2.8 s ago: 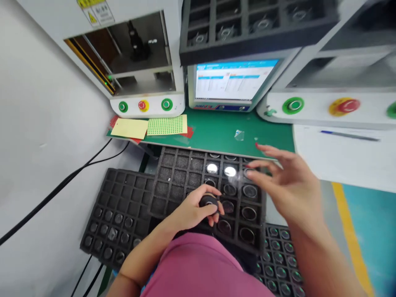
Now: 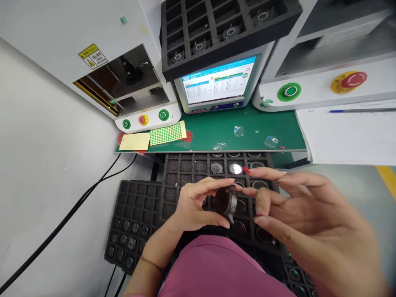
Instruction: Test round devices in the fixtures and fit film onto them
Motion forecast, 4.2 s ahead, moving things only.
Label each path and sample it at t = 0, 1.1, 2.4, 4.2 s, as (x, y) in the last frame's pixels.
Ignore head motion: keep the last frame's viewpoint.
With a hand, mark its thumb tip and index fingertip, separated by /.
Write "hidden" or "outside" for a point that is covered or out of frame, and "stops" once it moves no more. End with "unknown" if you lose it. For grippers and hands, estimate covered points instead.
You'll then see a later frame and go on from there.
round black watch case: (225, 203) (234, 214) hidden (256, 249)
left hand: (230, 238)/(231, 181) (245, 247)/(245, 193) unknown
right hand: (254, 211)/(281, 186) (246, 216)/(254, 187) (246, 223)/(246, 163) (254, 264)/(263, 241)

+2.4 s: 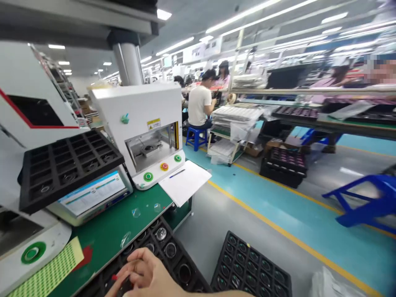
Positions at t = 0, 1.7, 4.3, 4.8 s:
round black watch case: hidden outside (119, 258) (118, 258)
right hand: outside/(128, 263) outside unknown

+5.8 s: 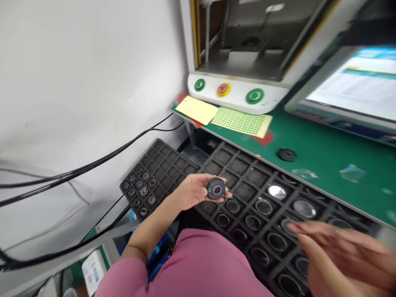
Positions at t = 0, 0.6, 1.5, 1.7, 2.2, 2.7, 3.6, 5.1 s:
round black watch case: (216, 189) (312, 254) (332, 244) (333, 261) (328, 265) (317, 264) (316, 239) (305, 293)
left hand: (209, 192)/(224, 183) (309, 256)/(301, 232) (336, 273)/(392, 235) outside outside (319, 283)/outside outside/(370, 267) outside
right hand: (292, 234)/(322, 238) (335, 258)/outside (395, 268)/outside outside (378, 292)/outside (365, 287)/(374, 270) outside/(369, 231) unknown

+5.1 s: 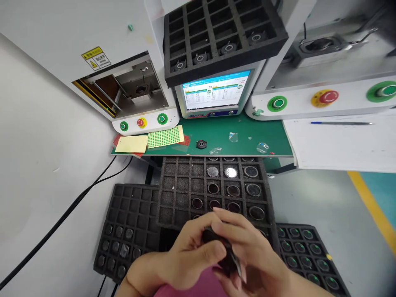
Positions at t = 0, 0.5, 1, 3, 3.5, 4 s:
round black watch case: (222, 251) (234, 278) (231, 229) (254, 134) stops
round black smartwatch: (140, 89) (140, 89) (140, 89) (140, 89) (161, 114) (180, 138)
left hand: (223, 244)/(228, 251) outside (215, 201)/(242, 225) (166, 99)/(161, 96) unknown

